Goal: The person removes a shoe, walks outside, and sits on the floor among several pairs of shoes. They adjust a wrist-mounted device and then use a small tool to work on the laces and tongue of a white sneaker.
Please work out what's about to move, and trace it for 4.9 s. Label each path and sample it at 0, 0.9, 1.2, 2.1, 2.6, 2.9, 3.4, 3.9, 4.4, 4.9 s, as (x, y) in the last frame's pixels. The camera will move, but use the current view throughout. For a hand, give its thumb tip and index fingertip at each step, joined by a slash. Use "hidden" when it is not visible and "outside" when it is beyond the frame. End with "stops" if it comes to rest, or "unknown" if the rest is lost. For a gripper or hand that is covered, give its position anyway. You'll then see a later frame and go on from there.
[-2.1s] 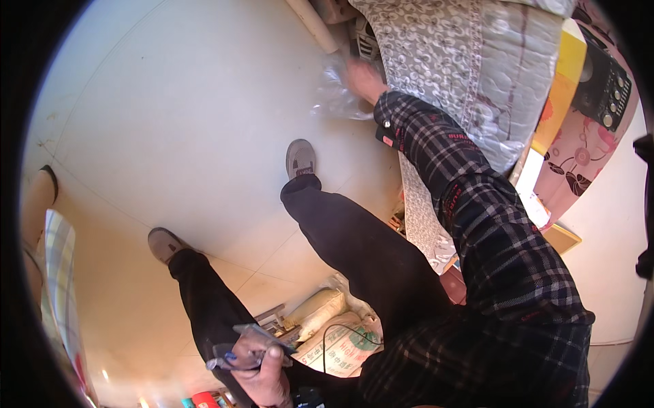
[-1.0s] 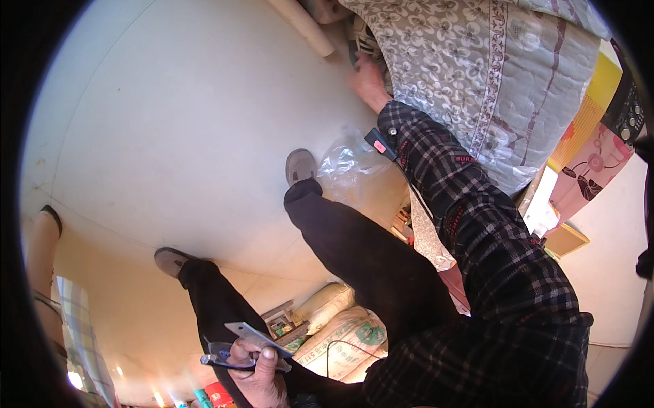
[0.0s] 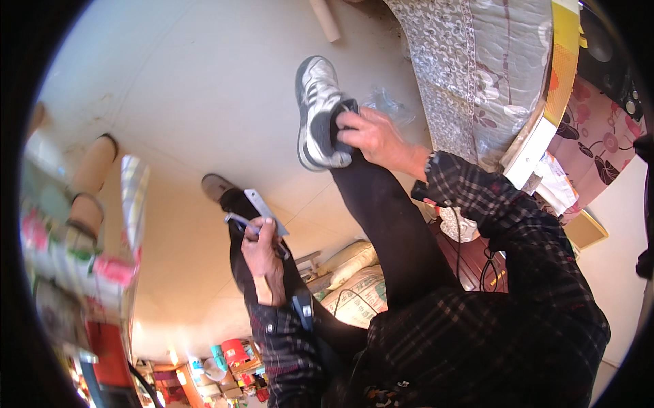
white sneaker with black stripes: (323, 112) (317, 233) (247, 302) (240, 305) (218, 310) (202, 302) (177, 297) (161, 313) (169, 299) (151, 300)
bunch of eyeglasses and metal ruler: (257, 220) (271, 178) (212, 280) (209, 274) (198, 299) (183, 306) (160, 308) (139, 328) (137, 319) (125, 316)
left hand: (269, 220)/(268, 222) (282, 173)/(295, 174) (211, 276)/(219, 273) (216, 272)/(222, 269) (197, 296)/(201, 293) (182, 302)/(185, 301) (157, 305)/(163, 303) (139, 327)/(143, 325) (139, 319)/(142, 315) (128, 317)/(131, 313)
right hand: (356, 137)/(348, 138) (402, 239)/(390, 238) (268, 320)/(263, 332) (256, 328)/(251, 326) (216, 328)/(211, 332) (192, 319)/(188, 319) (160, 311)/(164, 311) (141, 332)/(138, 328) (144, 318)/(147, 314) (127, 320)/(129, 314)

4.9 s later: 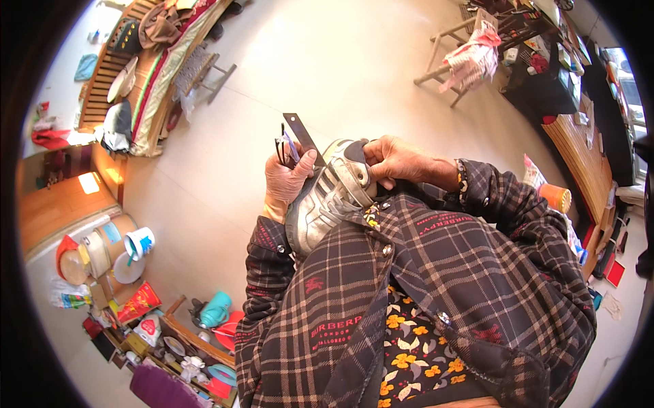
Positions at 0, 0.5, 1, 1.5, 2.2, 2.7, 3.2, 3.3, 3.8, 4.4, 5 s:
white sneaker with black stripes: (330, 194) (357, 140) (367, 83) (385, 47) outside outside (438, 1) outside outside outside outside
bunch of eyeglasses and metal ruler: (295, 141) (321, 99) (357, 43) (373, 9) outside outside outside outside outside (274, 56) hidden
metal door with glass pane and round knob: hidden hidden hidden hidden outside outside hidden hidden outside (135, 75) (135, 75)
left hand: (314, 154)/(307, 156) (341, 108)/(333, 110) (372, 52)/(361, 57) (386, 19)/(378, 21) outside outside outside outside outside (263, 49)/(271, 50) (272, 50)/(279, 52)
right hand: (366, 177)/(365, 178) (388, 133)/(394, 131) (416, 87)/(418, 94) (432, 53)/(423, 52) outside outside (460, 6)/(458, 11) (452, 2)/(450, 6) outside outside outside

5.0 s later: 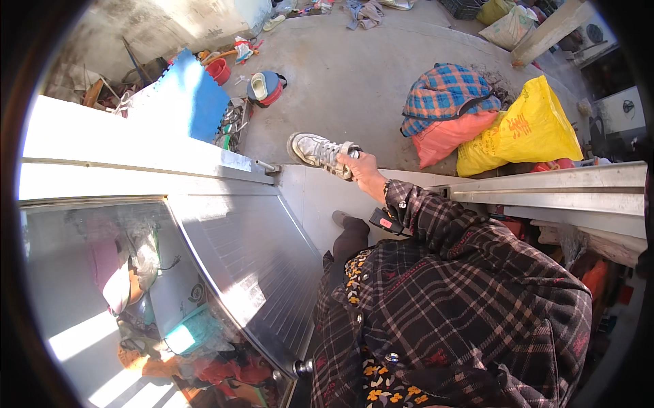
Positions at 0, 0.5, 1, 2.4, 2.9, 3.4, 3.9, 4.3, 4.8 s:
white sneaker with black stripes: (323, 154) (310, 73) (304, 31) outside outside outside outside outside outside
bunch of eyeglasses and metal ruler: hidden hidden hidden (243, 36) outside outside outside outside outside
metal door with glass pane and round knob: (179, 275) (179, 275) (179, 275) (179, 275) (179, 275) (179, 275) (179, 275) (179, 275) outside
left hand: (295, 298)/(300, 296) (273, 231)/(277, 232) (269, 153)/(272, 156) (249, 34)/(249, 38) outside outside outside outside outside
right hand: (339, 158)/(341, 156) (320, 74)/(325, 77) (312, 30)/(316, 33) outside outside outside outside (463, 81)/(454, 101) (376, 78)/(379, 80)

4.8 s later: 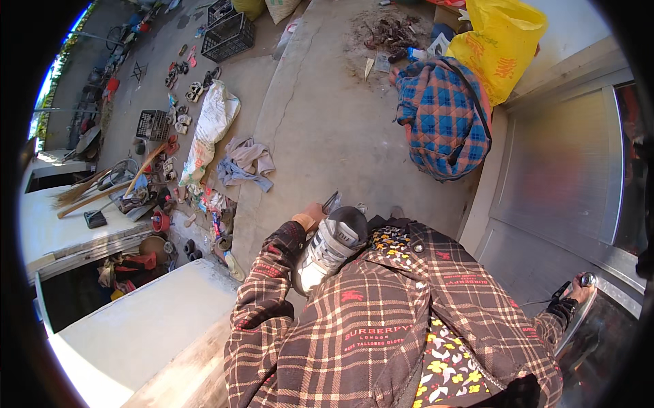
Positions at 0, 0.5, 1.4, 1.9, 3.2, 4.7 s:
white sneaker with black stripes: (329, 250) (223, 220) (141, 89) (143, 63) (138, 65) (171, 85)
bunch of eyeglasses and metal ruler: (331, 202) (222, 176) (177, 91) (168, 70) (137, 89) (169, 115)
left hand: (333, 219)/(324, 218) (219, 190)/(220, 191) unknown
right hand: (593, 275)/(591, 272) (536, 201)/(531, 200) (148, 77)/(144, 85) (151, 53)/(147, 59) (142, 58)/(140, 60) (170, 83)/(171, 82)

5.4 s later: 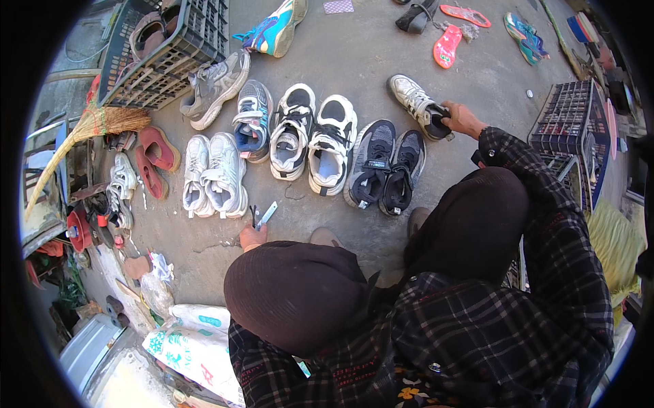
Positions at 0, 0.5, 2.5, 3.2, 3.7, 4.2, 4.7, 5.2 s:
white sneaker with black stripes: (419, 105) (447, 93) stops
bunch of eyeglasses and metal ruler: (262, 216) (278, 204) (425, 59) hidden hidden hidden hidden hidden
left hand: (263, 226)/(252, 227) (255, 215)/(245, 216) (444, 86)/(439, 87) (368, 119)/(360, 116) (413, 158)/(402, 144) (422, 177)/(405, 158) (481, 147)/(469, 140) (512, 123)/(513, 129)
right hand: (443, 120)/(442, 107) (487, 99)/(485, 95) (454, 65)/(450, 58) (453, 62)/(451, 68) (453, 56)/(451, 60) (454, 56)/(452, 60) (454, 52)/(454, 60) (458, 44)/(452, 48)

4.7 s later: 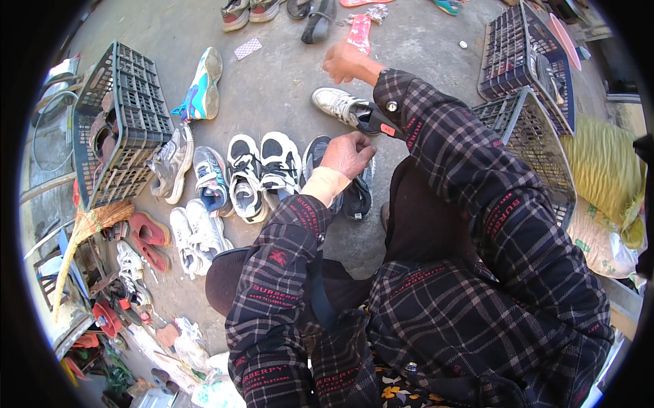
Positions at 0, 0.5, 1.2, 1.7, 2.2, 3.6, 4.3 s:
left hand: (373, 152)/(365, 148) (377, 120)/(386, 123) (373, 110)/(385, 114) (394, 115)/(382, 104) (411, 108)/(403, 108) (456, 117)/(446, 106) (489, 190)/(470, 184)
right hand: (326, 68)/(332, 74) (319, 61)/(321, 66) (305, 54)/(307, 58) (316, 49)/(315, 55) (325, 44)/(327, 46) (337, 90)/(339, 86) (345, 50)/(345, 50)

